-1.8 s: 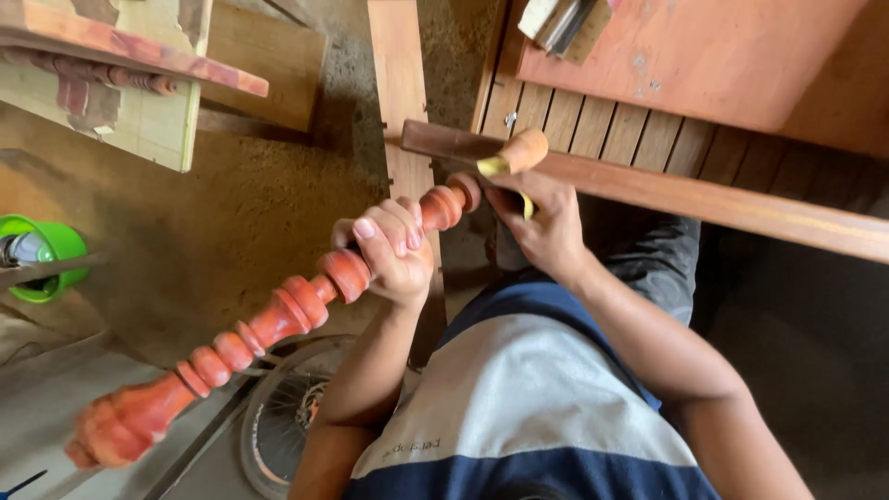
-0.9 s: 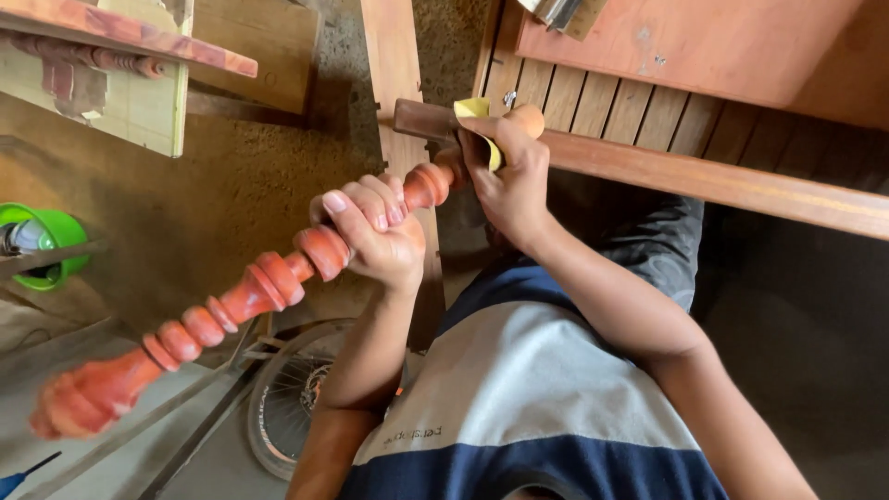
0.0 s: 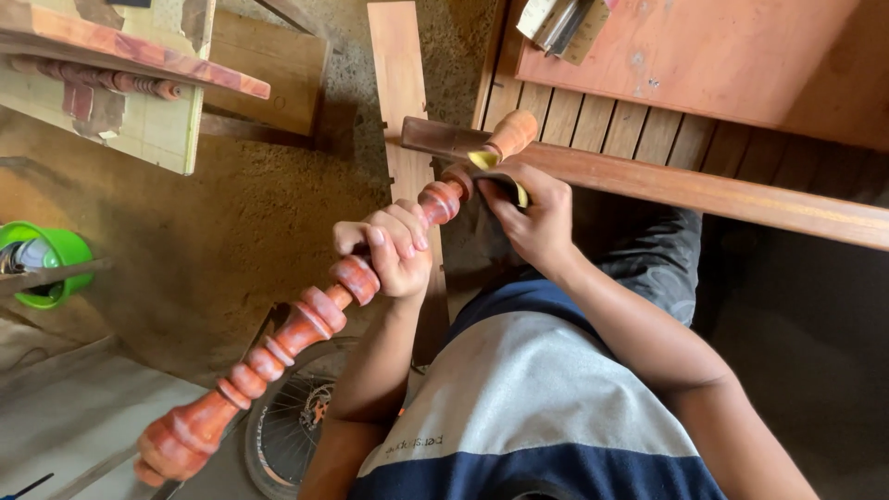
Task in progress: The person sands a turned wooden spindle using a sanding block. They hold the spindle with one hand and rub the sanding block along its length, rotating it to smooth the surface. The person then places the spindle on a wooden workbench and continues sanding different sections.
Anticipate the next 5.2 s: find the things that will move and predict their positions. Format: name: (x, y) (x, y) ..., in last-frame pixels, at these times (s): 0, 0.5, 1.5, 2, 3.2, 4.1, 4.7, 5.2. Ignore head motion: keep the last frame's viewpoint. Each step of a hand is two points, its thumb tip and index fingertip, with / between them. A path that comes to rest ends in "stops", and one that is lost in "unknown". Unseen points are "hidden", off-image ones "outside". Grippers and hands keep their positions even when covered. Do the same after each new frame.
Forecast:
red turned wooden spindle: (354, 279) (331, 295) (333, 295) (321, 288) (308, 259) (311, 264) (304, 262) (306, 269)
folded yellow-backed sandpaper: (497, 178) (552, 231) (468, 184) (456, 165) (489, 152) (452, 145) (457, 154) (474, 178)
left hand: (361, 236)/(404, 264) (338, 253)/(379, 270) (346, 249)/(391, 284) (329, 241)/(372, 271) (336, 222)/(327, 224) (336, 223)/(334, 233) (334, 220)/(336, 222) (330, 227)/(335, 233)
right hand: (482, 182)/(482, 175) (557, 211)/(552, 204) (466, 199)/(453, 186) (449, 173)/(437, 162) (471, 157)/(471, 155) (441, 164)/(445, 164) (450, 178)/(444, 168) (468, 199)/(466, 196)

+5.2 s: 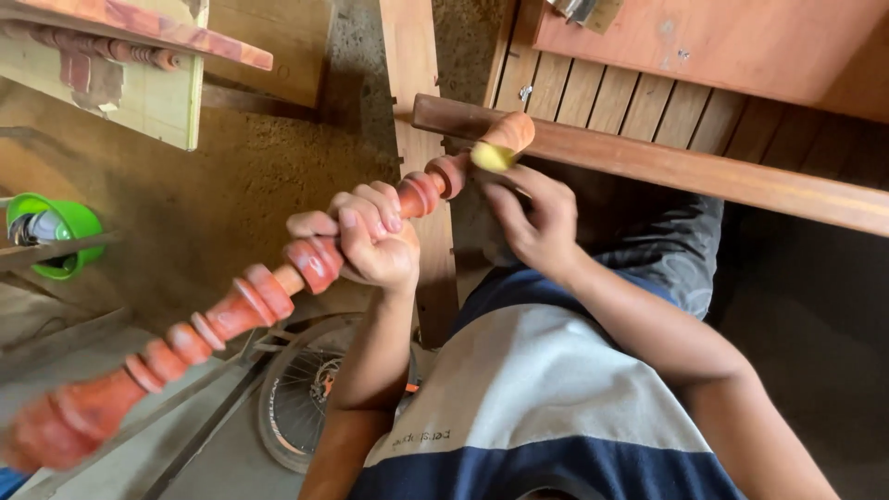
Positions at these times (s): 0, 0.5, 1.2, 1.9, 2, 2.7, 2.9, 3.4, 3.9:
red turned wooden spindle: (314, 262) (310, 240) (311, 253) (297, 238) (303, 242) (319, 253) (309, 244) stops
folded yellow-backed sandpaper: (492, 162) (504, 133) (479, 152) (498, 176) (517, 126) (489, 110) (492, 127) (544, 116) (490, 103)
left hand: (339, 218)/(344, 224) (347, 197)/(331, 202) (337, 195)/(337, 223) (327, 178)/(314, 204) (332, 182)/(320, 205) (352, 190)/(339, 219) (339, 184)/(325, 213) (335, 185)/(322, 212) (334, 183)/(318, 208)
right hand: (485, 186)/(483, 182) (503, 155)/(501, 154) (475, 175)/(464, 172) (492, 202)/(482, 189) (513, 152)/(503, 146) (482, 141)/(482, 128) (489, 158)/(477, 143) (528, 127)/(537, 125) (472, 111)/(484, 120)

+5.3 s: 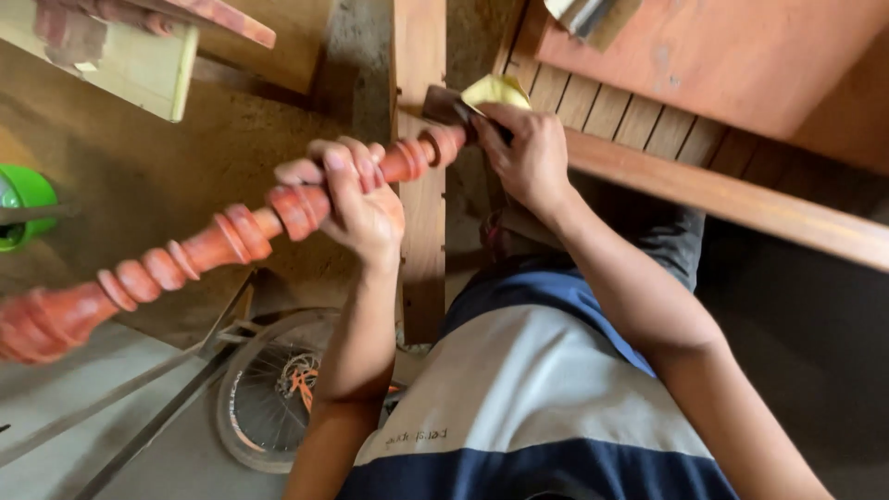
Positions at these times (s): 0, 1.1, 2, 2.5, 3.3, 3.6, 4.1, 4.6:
red turned wooden spindle: (299, 210) (316, 221) (275, 175) (358, 187) (410, 187) (442, 183) (451, 185) (454, 183)
folded yellow-backed sandpaper: (495, 100) (499, 115) (486, 181) (545, 85) (577, 73) (562, 102) (576, 105) (601, 118)
left hand: (333, 152)/(315, 175) (351, 159)/(343, 185) (302, 122)/(313, 155) (374, 150)/(387, 183) (467, 174)/(468, 128) (506, 172)/(511, 124) (514, 175)/(522, 124) (514, 177)/(522, 125)
right hand: (474, 117)/(471, 116) (485, 140)/(474, 132) (490, 220)/(491, 216) (518, 128)/(518, 106) (576, 110)/(580, 99) (544, 131)/(557, 151) (553, 126)/(554, 129) (569, 156)/(566, 126)

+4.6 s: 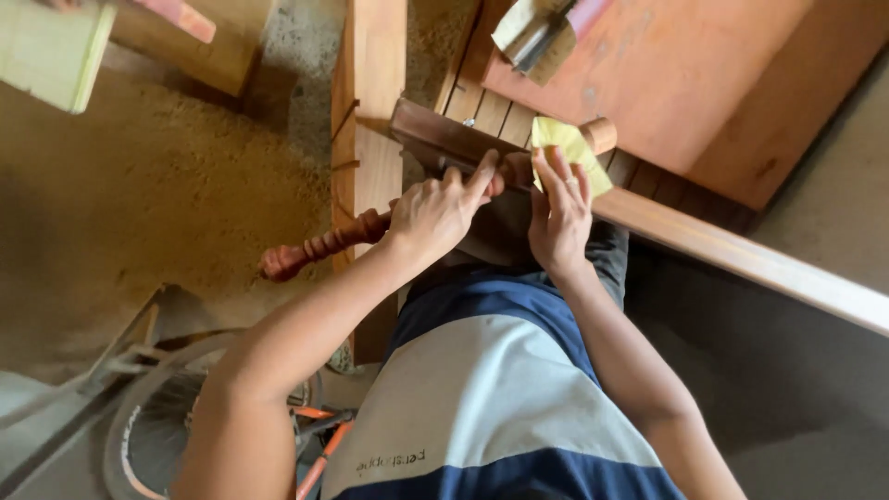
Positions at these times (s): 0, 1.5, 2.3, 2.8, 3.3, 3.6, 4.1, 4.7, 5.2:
red turned wooden spindle: (428, 204) (429, 215) (435, 242) (425, 239) (431, 230) (421, 219) (397, 221) (388, 213) (393, 205)
folded yellow-backed sandpaper: (565, 154) (563, 131) (618, 195) (600, 218) (618, 203) (636, 194) (530, 150) (545, 145) (515, 117)
left hand: (486, 201)/(496, 154) (481, 211)/(481, 170) (458, 239)/(465, 209) (444, 229)/(438, 237) (461, 216)/(439, 233) (452, 202)/(428, 219) (458, 202)/(435, 208) (457, 196)/(429, 201) (463, 197)/(427, 184)
right hand: (536, 185)/(535, 158) (563, 160)/(559, 148) (598, 188)/(616, 181) (593, 214)/(597, 204) (593, 239)/(612, 209) (609, 215)/(639, 210) (529, 169)/(533, 169) (548, 167)/(549, 172) (511, 139)/(513, 131)

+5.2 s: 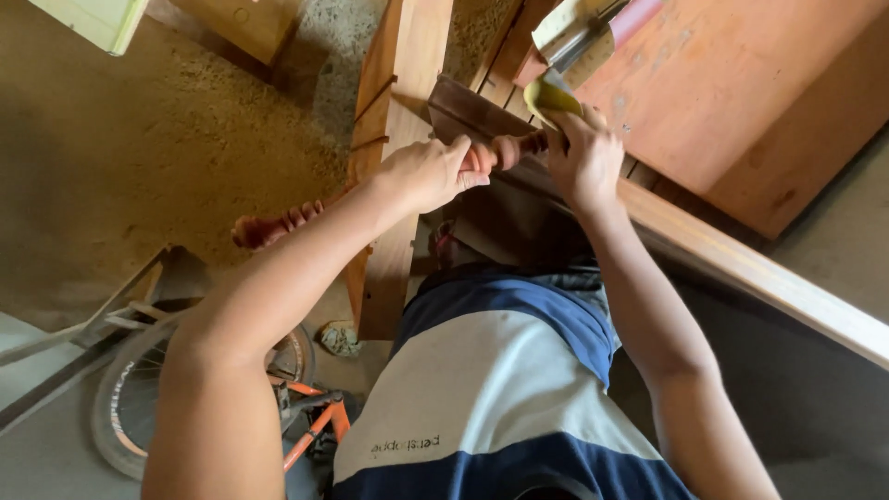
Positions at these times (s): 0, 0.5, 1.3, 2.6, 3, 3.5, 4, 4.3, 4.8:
folded yellow-backed sandpaper: (551, 104) (548, 172) (538, 121) (596, 187) (574, 152) (559, 116) (550, 95) (576, 103) (557, 136)
left hand: (492, 176)/(456, 162) (457, 190)/(445, 165) (460, 173)/(453, 165) (459, 179)/(461, 169) (458, 157)/(459, 156) (464, 160)/(462, 161) stops
right hand: (545, 126)/(548, 118) (554, 194)/(547, 180) (537, 139)/(550, 141) (584, 188)/(596, 194) (566, 163)/(570, 157) (570, 133)/(556, 115) (568, 99)/(555, 103) (571, 85)/(579, 87) (558, 154)/(557, 134)

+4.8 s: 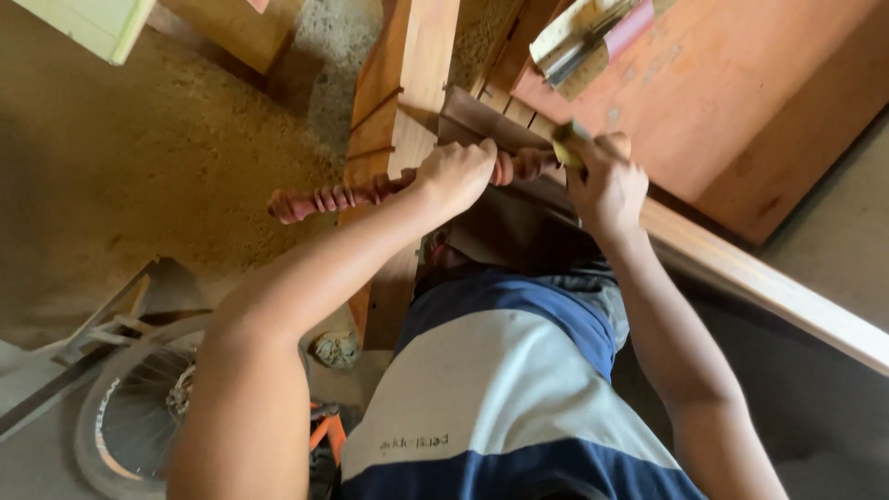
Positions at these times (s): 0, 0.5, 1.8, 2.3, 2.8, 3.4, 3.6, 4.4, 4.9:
red turned wooden spindle: (444, 178) (443, 177) (450, 186) (450, 190) (467, 204) (495, 211) (497, 204) (346, 115) (336, 82)
folded yellow-backed sandpaper: (569, 146) (562, 136) (570, 148) (554, 134) (581, 217) (574, 242) (564, 236) (543, 262) (538, 282)
left hand: (478, 162)/(477, 165) (480, 160)/(479, 167) (484, 168)/(482, 174) (488, 176)/(477, 171) (487, 201)/(485, 188) (512, 227)/(504, 224) (520, 225)/(507, 213) (368, 138)/(371, 105) (369, 119)/(361, 55)
right hand: (570, 164)/(570, 145) (567, 147)/(567, 141) (569, 156)/(568, 141) (574, 139)/(563, 139) (596, 218)/(584, 209) (566, 246)/(571, 241) (557, 247)/(564, 238) (540, 270)/(542, 261) (539, 286)/(541, 275)

